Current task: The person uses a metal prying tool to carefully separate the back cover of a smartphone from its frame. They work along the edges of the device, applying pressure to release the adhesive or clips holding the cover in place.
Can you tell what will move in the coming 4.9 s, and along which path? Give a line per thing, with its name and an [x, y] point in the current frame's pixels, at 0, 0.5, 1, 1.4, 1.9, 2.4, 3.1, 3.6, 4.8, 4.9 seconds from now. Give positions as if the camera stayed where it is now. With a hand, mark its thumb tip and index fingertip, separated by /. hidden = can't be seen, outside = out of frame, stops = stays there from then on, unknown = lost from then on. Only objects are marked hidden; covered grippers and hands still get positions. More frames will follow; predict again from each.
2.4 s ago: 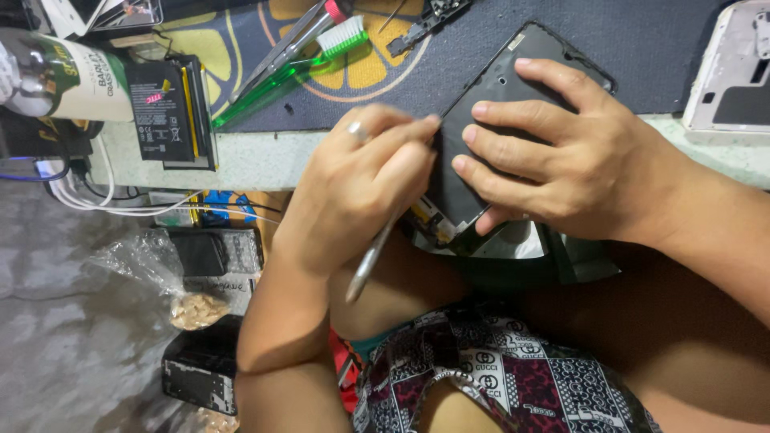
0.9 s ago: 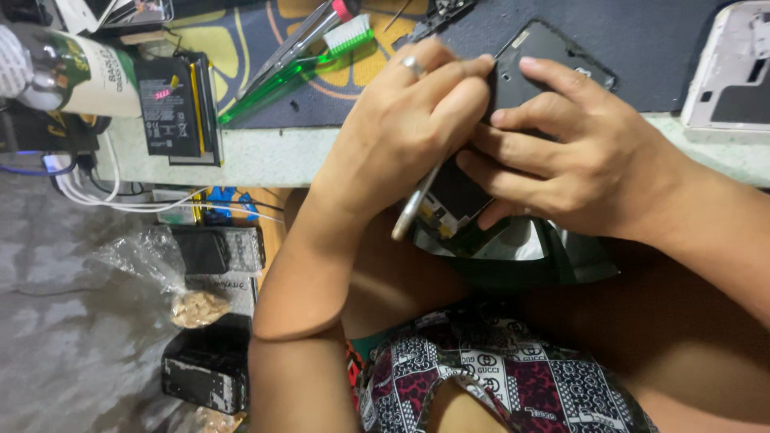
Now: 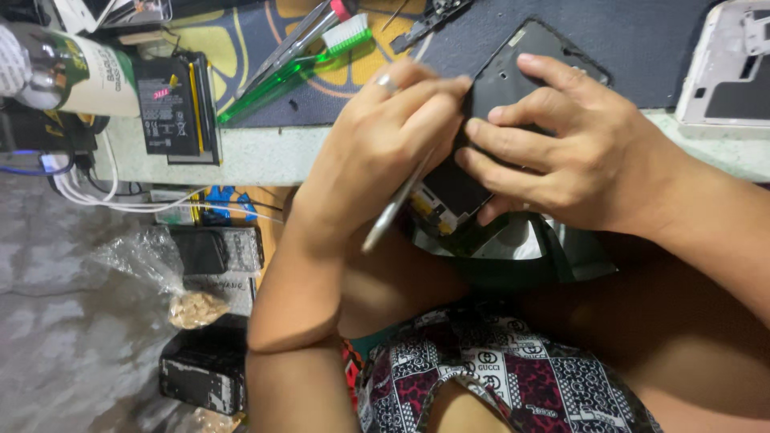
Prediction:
metal prying tool: [414, 177] [348, 223] [373, 201] [380, 187] [390, 191] [398, 185] [392, 178] [384, 179] [381, 171] [383, 167]
black smartphone frame: [505, 129] [497, 115] [503, 116] [522, 105] [529, 102] [526, 97] [521, 95] [523, 95] [527, 99] [528, 99]
left hand: [443, 127]/[451, 107] [397, 176]/[373, 182] [424, 146]/[402, 153] [431, 133]/[427, 125] [438, 137]/[431, 127] [438, 134]/[436, 122] [440, 124]/[433, 115] stops
right hand: [490, 203]/[468, 155] [480, 204]/[464, 147] [476, 199]/[463, 145] [489, 193]/[481, 132] [489, 193]/[484, 127] [493, 184]/[481, 124] stops

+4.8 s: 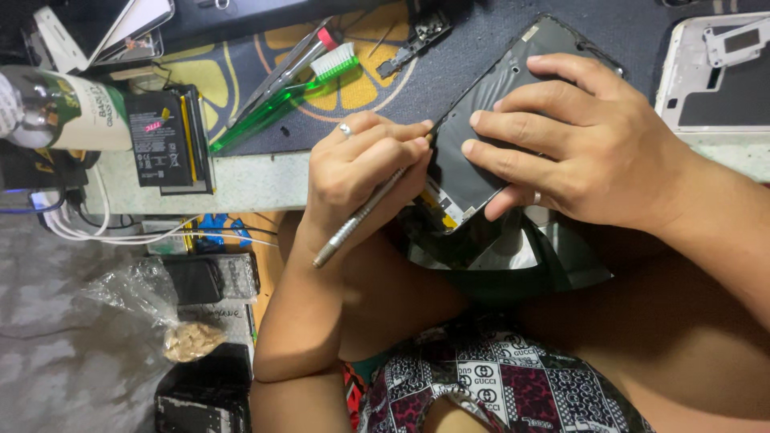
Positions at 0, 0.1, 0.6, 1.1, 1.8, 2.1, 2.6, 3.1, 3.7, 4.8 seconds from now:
metal prying tool: [378, 197] [379, 194] [378, 198] [356, 187] [378, 208] [385, 210] [397, 207] [400, 226] [406, 226] [420, 208]
black smartphone frame: [511, 124] [512, 123] [511, 123] [504, 119] [515, 124] [517, 114] [511, 116] [508, 114] [517, 116] [508, 143]
left hand: [428, 149]/[420, 149] [432, 148]/[421, 146] [427, 148]/[417, 151] [412, 131]/[398, 127] [432, 157]/[420, 143] [432, 157]/[428, 140] [429, 165]/[433, 141] [422, 192]/[433, 150] [427, 183]/[441, 152] [447, 155]/[451, 140]
right hand: [492, 206]/[473, 147] [491, 206]/[471, 147] [493, 204]/[474, 146] [502, 210]/[481, 140] [483, 115]/[485, 111] [454, 120]/[474, 117] [476, 114]/[497, 93] [500, 185]/[481, 112] [504, 188]/[491, 113] [501, 224]/[477, 147]

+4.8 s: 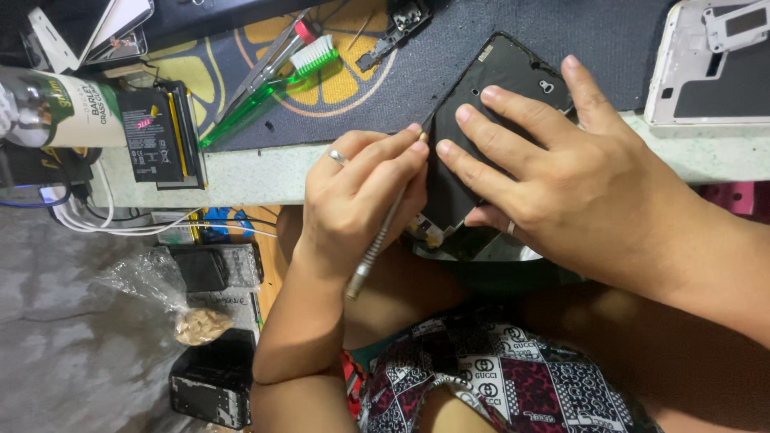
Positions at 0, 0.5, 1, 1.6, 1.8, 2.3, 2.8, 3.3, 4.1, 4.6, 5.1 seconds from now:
metal prying tool: [392, 210] [396, 189] [400, 207] [398, 222] [400, 223] [418, 223] [394, 235] [405, 226] [420, 222] [403, 226] [414, 224]
left hand: [420, 153]/[420, 139] [433, 145]/[431, 124] [431, 142]/[431, 130] [421, 176]/[432, 146] [427, 169]/[436, 136] [434, 169]/[441, 137] [419, 179]/[429, 155] [425, 165]/[433, 143] [437, 167]/[431, 141] [421, 172]/[429, 148] [430, 169]/[437, 140]
right hand: [479, 224]/[450, 145] [485, 226]/[461, 153] [483, 222]/[466, 154] [482, 221]/[457, 148] [482, 220]/[458, 153] stops

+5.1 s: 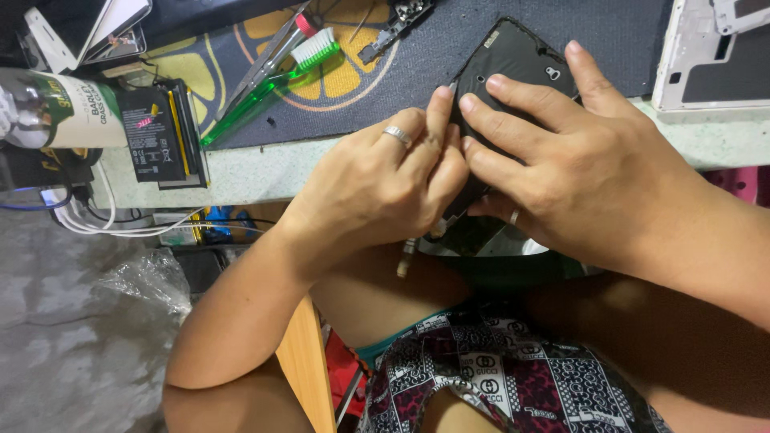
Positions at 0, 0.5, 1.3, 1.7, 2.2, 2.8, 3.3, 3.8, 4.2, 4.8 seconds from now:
metal prying tool: [422, 214] [406, 218] [413, 213] [378, 187] [386, 188] stops
black smartphone frame: [490, 127] [487, 125] [492, 124] [490, 119] [485, 120] [494, 115] [483, 117] [492, 103] stops
left hand: [439, 157]/[446, 126] [428, 157]/[439, 131] [434, 160]/[429, 139] [407, 127]/[404, 120] [414, 132]/[415, 118] stops
right hand: [488, 210]/[473, 138] [484, 210]/[471, 139] [492, 193]/[482, 137] [497, 75]/[472, 53] [490, 79]/[499, 69] [475, 78]/[499, 80] [492, 58]/[493, 59] [508, 40]/[505, 26] [510, 34]/[517, 8] [577, 33]/[570, 30]

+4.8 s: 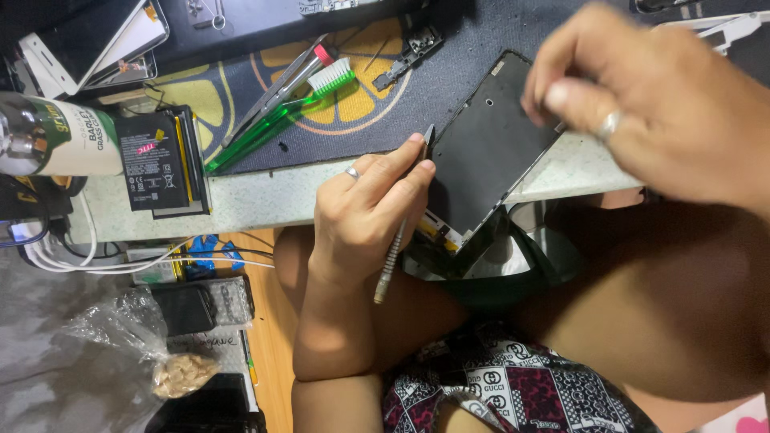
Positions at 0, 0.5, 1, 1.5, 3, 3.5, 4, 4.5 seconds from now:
metal prying tool: [402, 223] [403, 219] [401, 221] [402, 220] [409, 225] [441, 226] stops
left hand: [420, 173]/[423, 161] [420, 176]/[424, 160] [417, 175]/[425, 161] [419, 172]/[425, 158] [438, 170]/[442, 165] [455, 172]/[464, 148] stops
right hand: [559, 91]/[550, 88] [543, 167]/[533, 159] [491, 102]/[481, 93] [490, 119]/[499, 114] [512, 150]/[507, 72] [506, 145]/[503, 70] [505, 149]/[500, 68] [504, 151]/[500, 75]

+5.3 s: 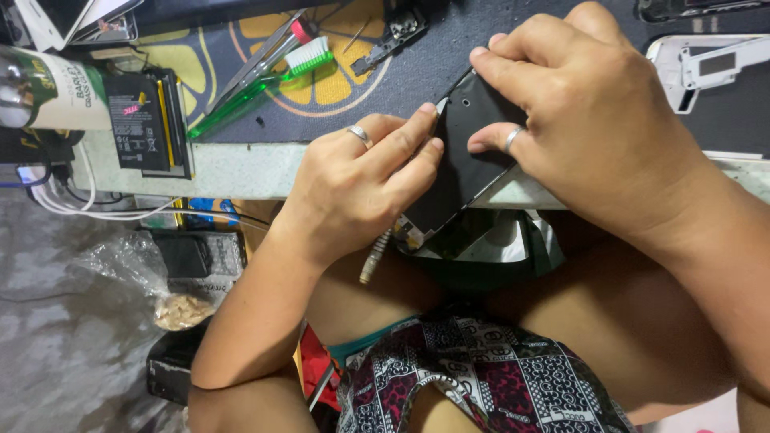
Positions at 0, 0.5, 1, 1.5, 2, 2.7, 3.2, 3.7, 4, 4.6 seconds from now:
metal prying tool: [397, 214] [392, 214] [390, 189] [399, 199] [414, 187] [404, 191] [401, 191] [408, 176] [406, 182] [405, 200]
left hand: [413, 168]/[429, 146] [417, 166]/[433, 144] [427, 139]/[435, 129] [431, 140]/[426, 136] [440, 129]/[444, 123] [430, 134]/[431, 132] [434, 133]/[428, 135] [435, 126]/[437, 122] [442, 125]/[441, 119] [429, 155]/[437, 133]

